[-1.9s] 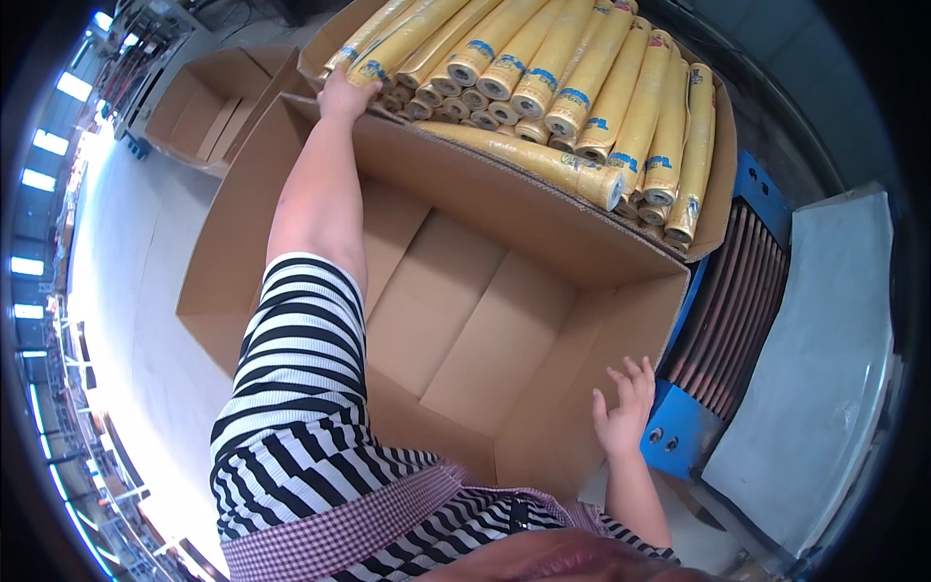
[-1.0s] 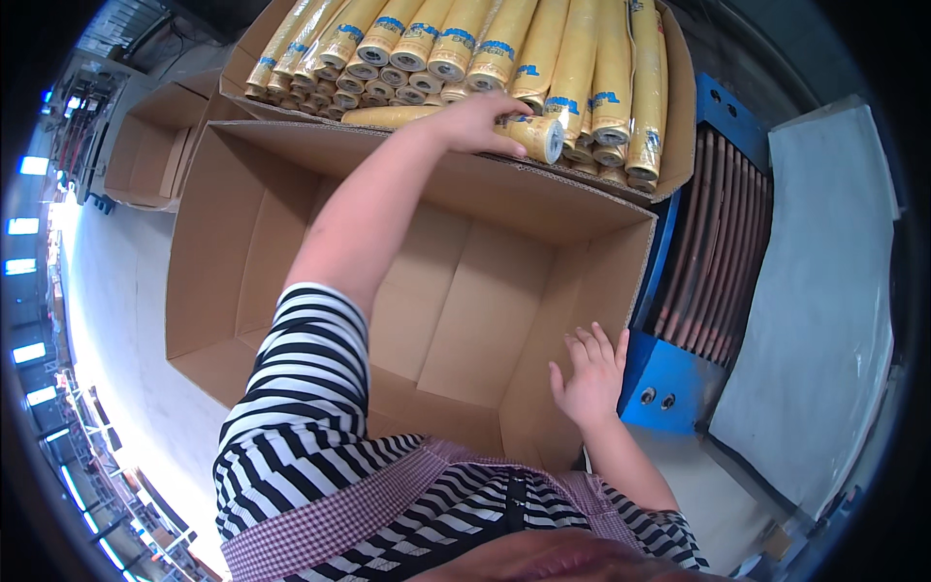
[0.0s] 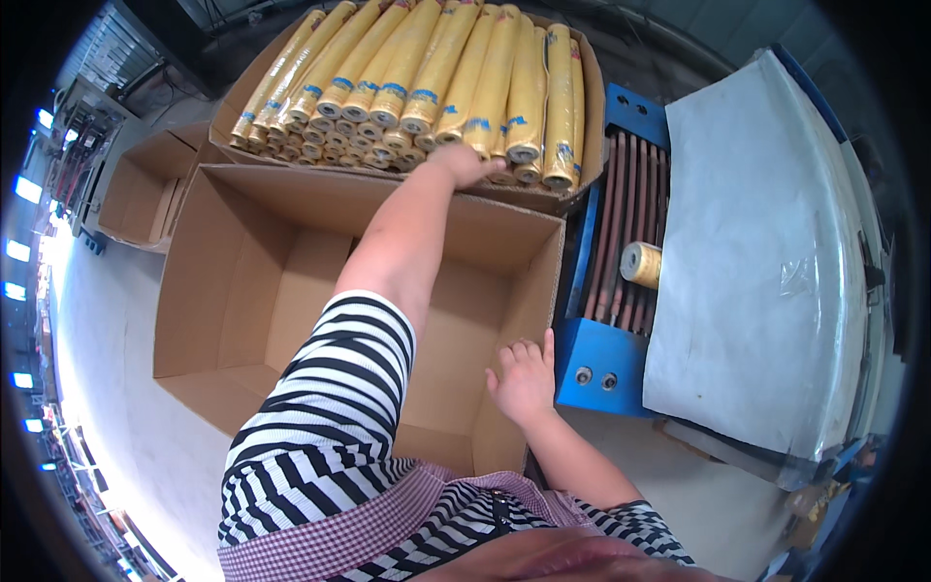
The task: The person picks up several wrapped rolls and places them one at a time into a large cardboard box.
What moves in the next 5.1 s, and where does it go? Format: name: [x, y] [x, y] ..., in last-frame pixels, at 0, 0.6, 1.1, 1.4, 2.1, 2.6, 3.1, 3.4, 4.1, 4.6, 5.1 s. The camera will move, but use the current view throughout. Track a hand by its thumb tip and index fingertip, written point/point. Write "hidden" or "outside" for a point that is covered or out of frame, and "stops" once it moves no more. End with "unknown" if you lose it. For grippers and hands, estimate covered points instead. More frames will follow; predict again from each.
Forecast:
yellow wrapped roll: [644, 265] [644, 265] [522, 152] [516, 73] hidden hidden hidden hidden hidden hidden hidden
yellow wrapped roll: hidden hidden hidden hidden [617, 326] [617, 326] [617, 326] [617, 326] [559, 219] [495, 266] [312, 521]
left hand: [503, 158]/[475, 159] [437, 288]/[437, 279] [409, 400]/[409, 386] [397, 446]/[393, 430] [406, 453]/[404, 437] [422, 466]/[410, 458] [419, 471]/[413, 457] [474, 518]/[457, 506] [470, 515]/[470, 507] [378, 499]/[376, 473] [212, 472]/[198, 453]
right hand: [492, 371]/[503, 351] [546, 327]/[553, 311] [552, 188]/[558, 118] [570, 53]/[589, 42] [447, 327]/[441, 296] [512, 372]/[509, 353] [502, 346]/[511, 315] [484, 345]/[485, 328] [624, 233]/[628, 187] [530, 257]/[531, 213] [358, 483]/[327, 467]

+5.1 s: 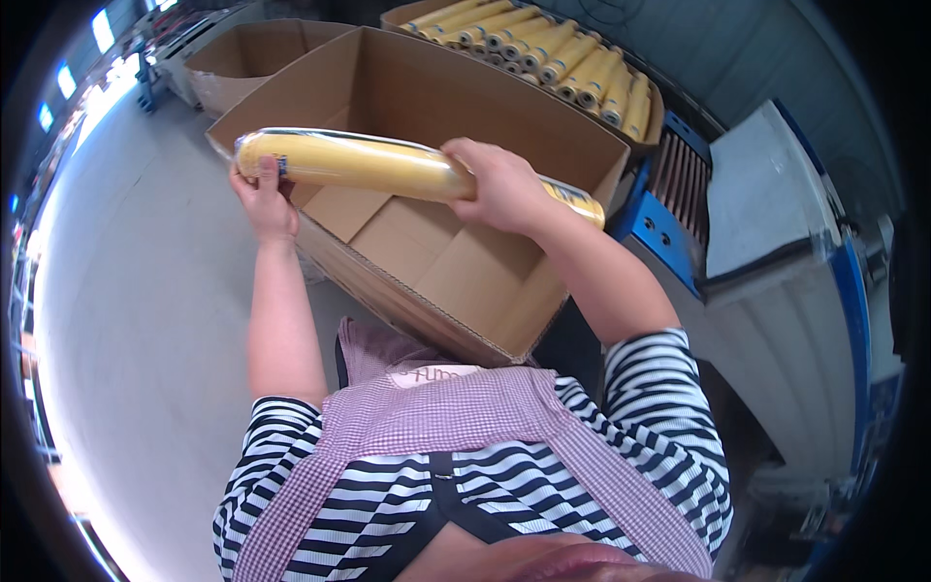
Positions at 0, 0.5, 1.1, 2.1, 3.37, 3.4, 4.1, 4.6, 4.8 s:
yellow wrapped roll: [415, 169] [438, 134] [605, 75] [475, 30] hidden hidden hidden hidden hidden
left hand: [262, 157]/[248, 154] [254, 134]/[254, 108] [430, 268]/[421, 245] [399, 102]/[386, 96] [463, 206]/[467, 183] [463, 232]/[467, 208] [459, 263]/[461, 242] [453, 253]/[457, 235] [451, 251]/[455, 236]
right hand: [457, 199]/[448, 157] [490, 185]/[490, 127] [601, 88]/[604, 69] [500, 101]/[498, 86] [533, 239]/[542, 219] [533, 240]/[543, 219] [528, 234]/[536, 216] stops

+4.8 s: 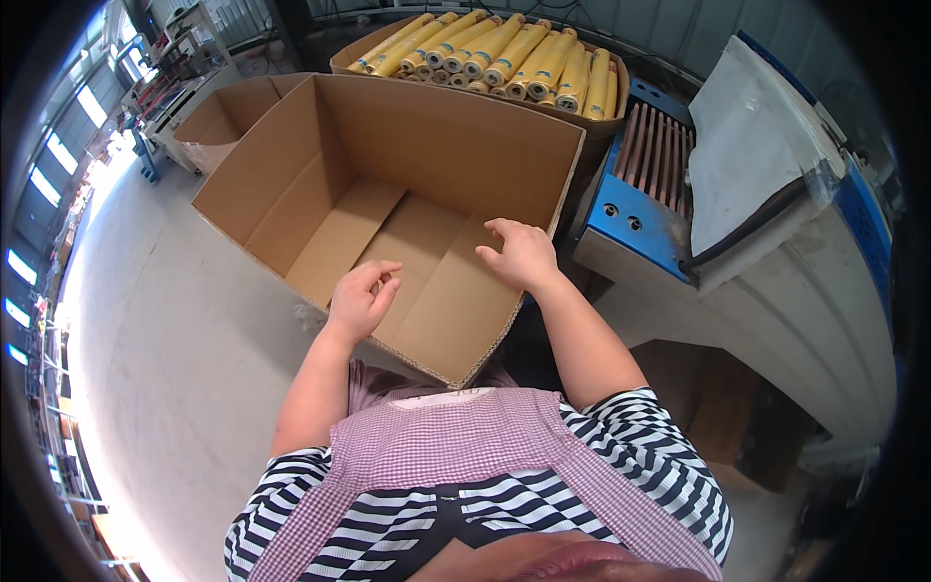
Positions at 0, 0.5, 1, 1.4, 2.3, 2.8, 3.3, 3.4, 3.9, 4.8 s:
yellow wrapped roll: hidden [646, 146] [646, 146] [594, 117] [402, 163] [540, 24] hidden hidden hidden hidden
yellow wrapped roll: hidden hidden hidden hidden hidden [630, 146] [623, 139] [616, 133] [516, 107] [346, 104]
left hand: [396, 283]/[398, 268] [386, 276]/[388, 268] [381, 276]/[384, 270] [383, 277]/[385, 270] [266, 193]/[290, 181] [417, 69]/[409, 56] [434, 252]/[435, 226] [440, 257]/[441, 230] [421, 150]/[395, 122] [326, 247]/[247, 181]
right hand: [483, 249]/[494, 228] [485, 249]/[495, 228] [537, 149]/[541, 127] [615, 133]/[614, 114] [648, 115]/[654, 106] [671, 95]/[661, 96] [604, 117]/[614, 96] [622, 146]/[626, 120] [509, 124]/[478, 80] [393, 108]/[379, 61]

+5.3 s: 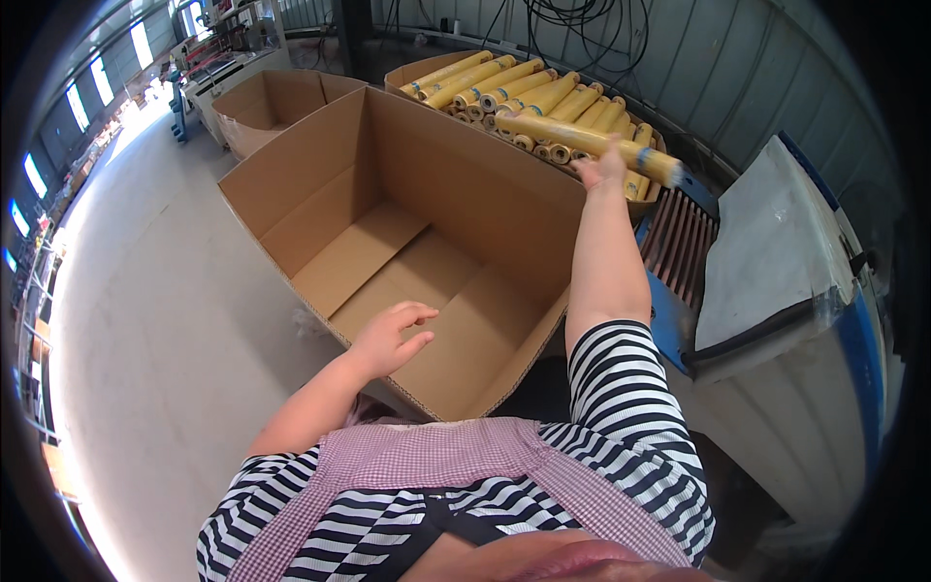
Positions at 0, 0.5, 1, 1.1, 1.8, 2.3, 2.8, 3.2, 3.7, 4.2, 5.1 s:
yellow wrapped roll: [585, 140] [586, 177] [586, 177] [586, 177] [566, 163] [548, 121] [607, 142] [615, 146] hidden hidden hidden
yellow wrapped roll: hidden hidden hidden hidden hidden hidden [635, 219] [642, 206] [585, 100] [483, 188] [558, 90]
left hand: [432, 341]/[436, 316] [432, 347]/[437, 324] [426, 346]/[430, 326] [424, 344]/[425, 330] [422, 331]/[422, 321] [421, 330]/[420, 319] [421, 331]/[421, 317] [428, 334]/[429, 318] [349, 175]/[359, 168] [285, 214]/[296, 214] [449, 170]/[445, 134]
right hand: [617, 133]/[612, 147] [537, 250]/[551, 231] [530, 251]/[538, 235] [581, 194]/[593, 184] [607, 194]/[622, 183] [616, 116]/[611, 122] [606, 156]/[616, 149] [646, 227]/[647, 198] [715, 93]/[699, 69] [662, 171]/[667, 170] [668, 166]/[651, 160]

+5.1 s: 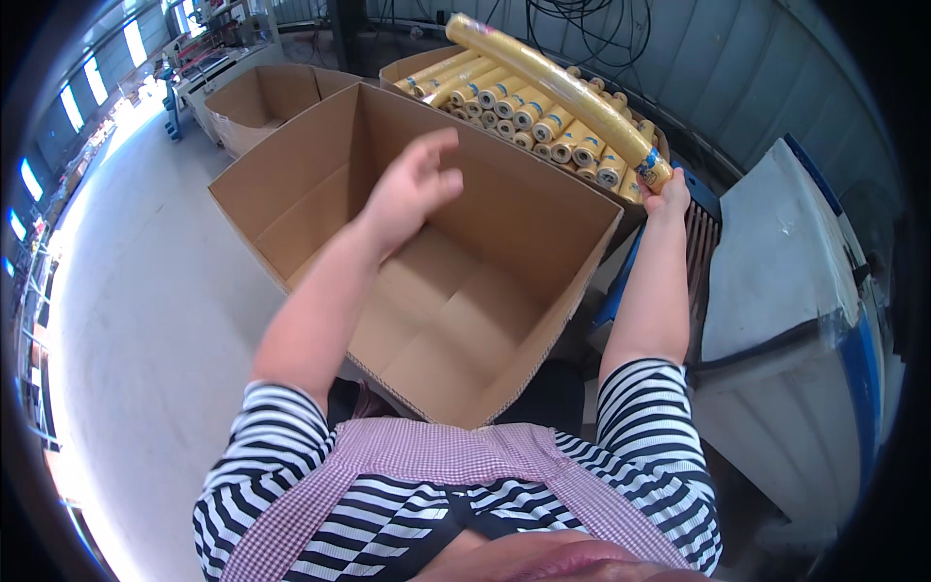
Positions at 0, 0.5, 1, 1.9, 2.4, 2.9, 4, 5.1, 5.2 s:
yellow wrapped roll: hidden hidden hidden [681, 262] [642, 226] [456, 234] [491, 162] [546, 156] [546, 156]
left hand: [455, 178]/[450, 137] [428, 354]/[433, 316] [429, 358]/[431, 324] [426, 358]/[426, 326] [438, 344]/[441, 311] [257, 220]/[283, 201] [400, 173]/[404, 141] [453, 350]/[460, 315] [453, 351]/[460, 316]
right hand: [679, 170]/[662, 163] [506, 202]/[514, 186] [496, 314]/[509, 287] [560, 256]/[567, 229] [625, 217]/[621, 187] [585, 255]/[611, 214] [618, 250]/[592, 242] [507, 311]/[525, 281] [505, 316]/[521, 285]

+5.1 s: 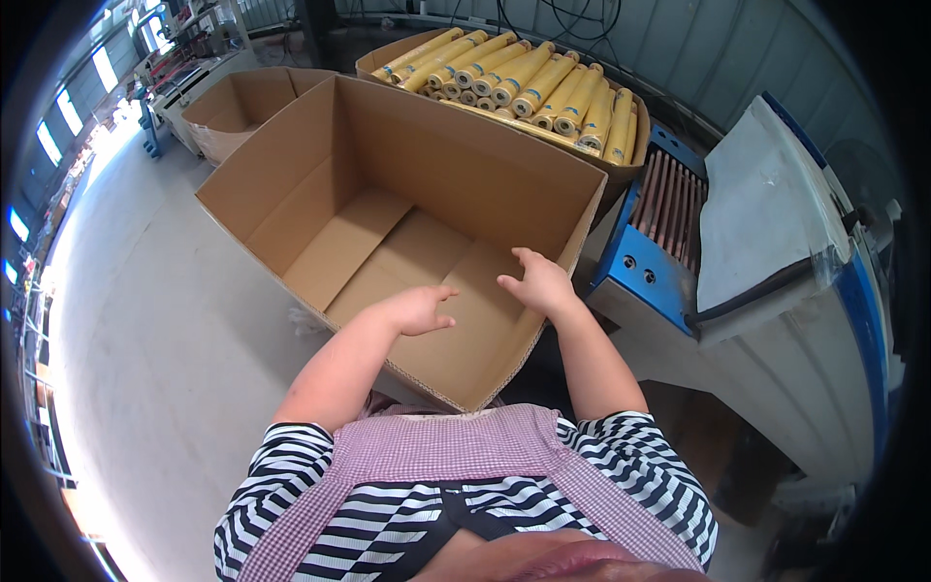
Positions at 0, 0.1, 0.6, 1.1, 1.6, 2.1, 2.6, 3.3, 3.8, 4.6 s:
yellow wrapped roll: hidden hidden [689, 229] [689, 229] [653, 178] [403, 246] [347, 275] [587, 118] [620, 110] [616, 118]
left hand: [452, 325]/[454, 290] [452, 325]/[454, 291] [445, 328]/[446, 295] [441, 329]/[442, 297] [446, 326]/[449, 293] [295, 188]/[319, 184] [239, 226]/[246, 223] [503, 294]/[519, 244] [473, 299]/[476, 266] [461, 306]/[465, 276]
right hand: [500, 280]/[514, 250] [499, 285]/[511, 253] [499, 281]/[508, 255] [553, 207]/[560, 183] [649, 184]/[644, 155] [639, 199]/[669, 159] [612, 206]/[630, 190] [605, 224]/[577, 202] [624, 117]/[605, 118] [479, 291]/[485, 263]

